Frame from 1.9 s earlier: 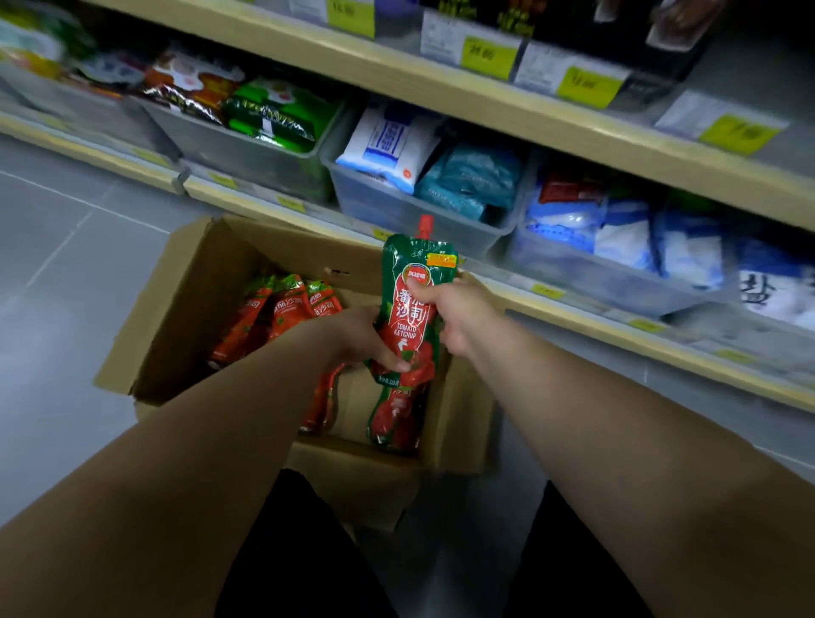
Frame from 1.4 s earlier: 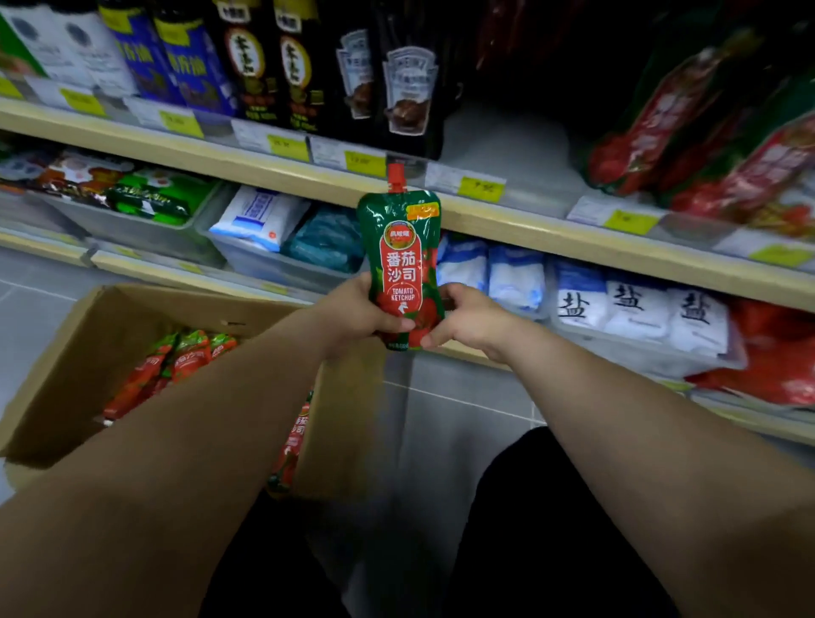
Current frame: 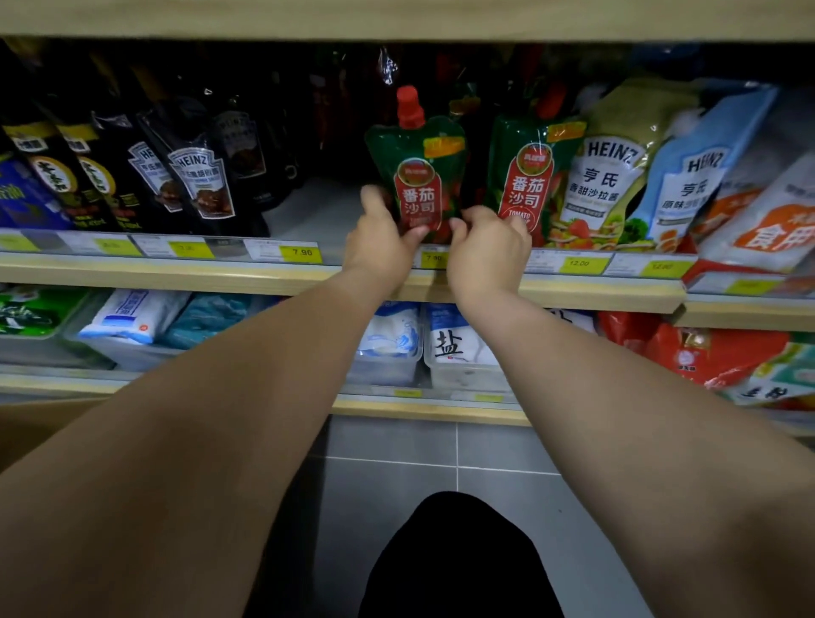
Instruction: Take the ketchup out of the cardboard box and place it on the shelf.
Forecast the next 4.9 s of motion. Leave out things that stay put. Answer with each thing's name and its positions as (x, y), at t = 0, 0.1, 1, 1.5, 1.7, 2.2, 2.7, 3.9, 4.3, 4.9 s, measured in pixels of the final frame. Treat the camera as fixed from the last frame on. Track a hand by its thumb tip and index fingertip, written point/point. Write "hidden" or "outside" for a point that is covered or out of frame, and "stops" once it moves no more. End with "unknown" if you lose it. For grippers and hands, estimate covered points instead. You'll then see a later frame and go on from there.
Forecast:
green ketchup pouch with red cap: (418, 182) (411, 180) (428, 168) (437, 161) (448, 157) (451, 156) (446, 174) stops
green ketchup pouch with red cap: (173, 559) (173, 559) (173, 559) (173, 559) (173, 559) (173, 559) (173, 559) (171, 529) (148, 497) (153, 396)
left hand: (423, 228)/(384, 202) (419, 226)/(386, 201) (400, 223)/(406, 214) (403, 218)/(413, 206) (409, 217)/(423, 199) (407, 228)/(410, 195) (219, 377)/(225, 353) (158, 573)/(173, 550) (126, 548)/(151, 506) (152, 441)/(159, 410)
right hand: (461, 212)/(463, 213) (459, 211)/(461, 215) (439, 240)/(440, 228) (428, 242)/(439, 217) (418, 260)/(437, 213) (425, 265)/(437, 221) (255, 381)/(258, 358) (173, 505)/(188, 522) (148, 483)/(171, 489) (152, 469)/(164, 420)

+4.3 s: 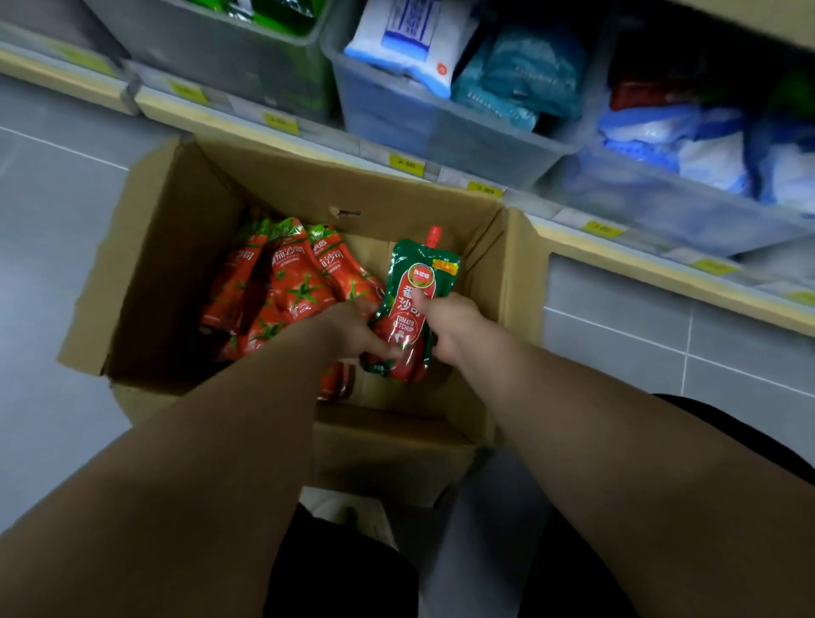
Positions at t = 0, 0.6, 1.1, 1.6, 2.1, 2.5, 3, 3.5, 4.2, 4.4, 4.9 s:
green ketchup pouch with red cap: (410, 308) (582, 185) outside outside outside outside outside stops
left hand: (407, 361)/(386, 314) (559, 256)/(533, 207) outside outside outside outside outside (491, 282)/(483, 231) (277, 288)/(274, 284) (283, 289)/(291, 295) (296, 273)/(296, 287)
right hand: (404, 292)/(416, 303) (563, 297)/(556, 227) outside outside outside outside outside (634, 262)/(617, 248) (329, 303)/(340, 292) (320, 297)/(330, 287) (312, 289)/(327, 283)

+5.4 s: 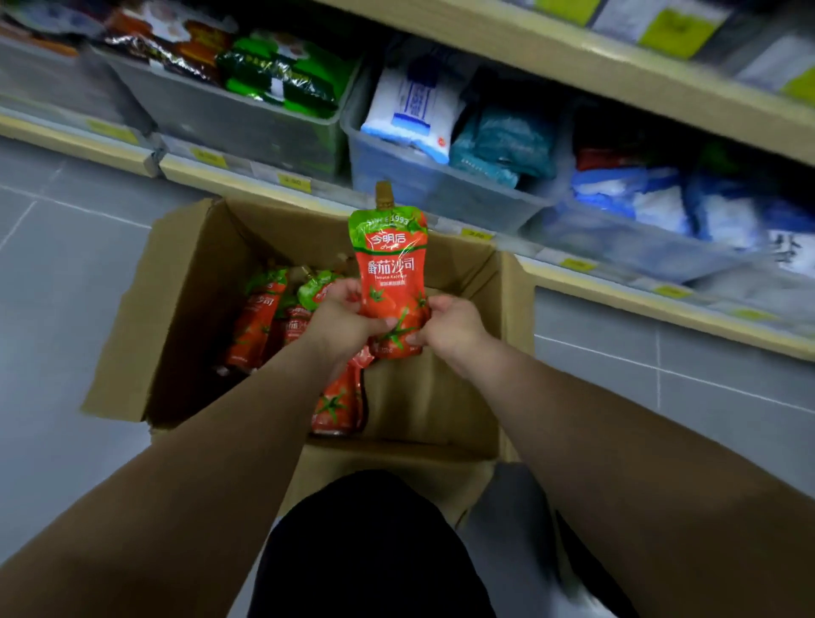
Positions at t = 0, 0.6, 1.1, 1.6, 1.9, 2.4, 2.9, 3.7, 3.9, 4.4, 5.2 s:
red ketchup pouch with green top: (391, 280) (677, 178) outside outside outside outside outside stops
red ketchup pouch with green top: (318, 293) (318, 293) hidden hidden hidden hidden hidden (368, 309) (357, 311) (363, 322) (489, 244)
left hand: (398, 324)/(376, 291) (674, 216)/(645, 163) outside outside outside outside outside (358, 349)/(348, 327) (352, 349)/(347, 346) (368, 327)/(360, 340) (494, 293)/(475, 260)
right hand: (402, 342)/(411, 307) (691, 232)/(700, 203) outside outside outside outside outside (401, 345)/(402, 322) (383, 340)/(394, 319) (377, 351)/(386, 350) (487, 317)/(502, 273)

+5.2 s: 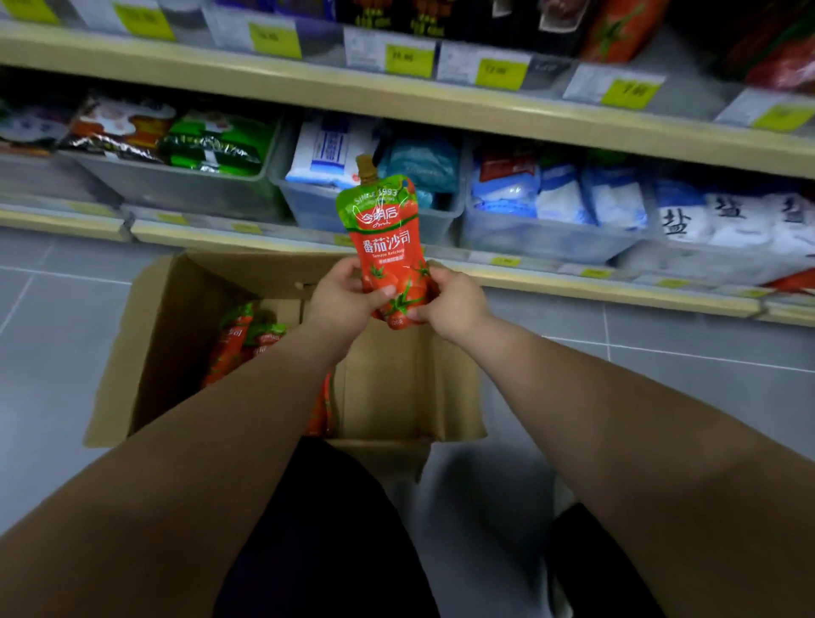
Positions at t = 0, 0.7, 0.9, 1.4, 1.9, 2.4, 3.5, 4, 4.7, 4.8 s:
red ketchup pouch with green top: (388, 252) (716, 21) outside outside outside stops
red ketchup pouch with green top: (320, 405) (320, 405) (320, 405) (320, 405) (320, 405) (320, 405) (320, 405) (296, 386) (323, 348) (336, 325)
left hand: (396, 291)/(379, 267) (683, 55)/(660, 21) (753, 8)/outside outside (699, 21)/(695, 3) (711, 60)/(721, 24) (307, 390)/(281, 385) (306, 404)/(291, 405) (337, 370)/(323, 359) (352, 356)/(338, 336)
right hand: (400, 313)/(412, 273) (706, 85)/(733, 32) (773, 48)/outside (757, 24)/(776, 17) (756, 21)/(737, 38) (759, 43)/(755, 22) (333, 386)/(339, 375) (319, 413)/(319, 406) (342, 376)/(351, 361) (359, 363)/(367, 336)

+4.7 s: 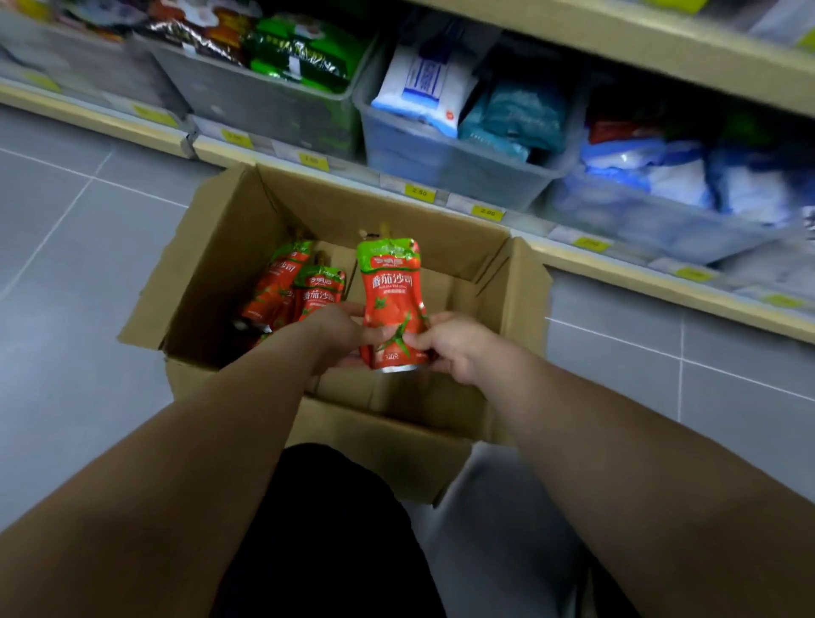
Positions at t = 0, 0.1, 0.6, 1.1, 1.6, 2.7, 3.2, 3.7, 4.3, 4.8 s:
red ketchup pouch with green top: (392, 303) (413, 276) (681, 82) outside outside outside outside stops
red ketchup pouch with green top: (274, 288) (274, 288) (274, 288) (274, 288) (274, 288) (274, 288) (274, 288) (274, 288) (284, 272) (295, 290)
left hand: (395, 333)/(378, 320) (418, 319)/(401, 296) (644, 159)/(634, 87) outside outside outside outside (456, 256)/(453, 239) (276, 295)/(259, 289) (271, 293)/(261, 288)
right hand: (398, 341)/(407, 328) (423, 329)/(434, 301) (644, 173)/(681, 134) outside outside outside outside (509, 241)/(501, 217) (297, 295)/(297, 298) (300, 303)/(305, 311)

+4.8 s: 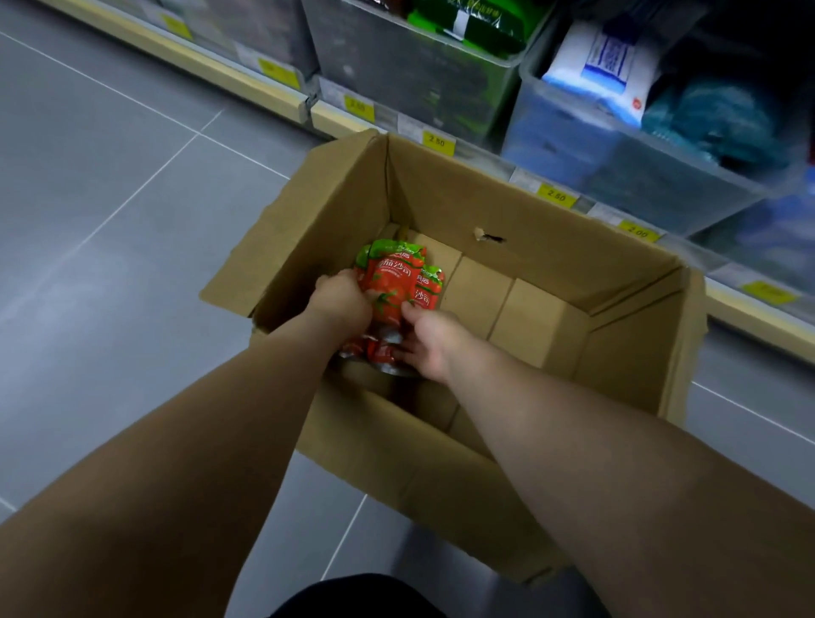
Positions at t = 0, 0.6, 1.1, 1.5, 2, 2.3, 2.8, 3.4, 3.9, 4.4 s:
red ketchup pouch with green top: (388, 287) (434, 291) (676, 200) outside hidden hidden outside outside outside outside
left hand: (367, 286)/(353, 279) (429, 304)/(423, 308) (628, 266)/(615, 238) outside outside outside outside outside outside (806, 237)/outside
right hand: (396, 302)/(394, 313) (424, 337)/(439, 332) (598, 312)/(613, 269) outside outside outside outside outside outside outside

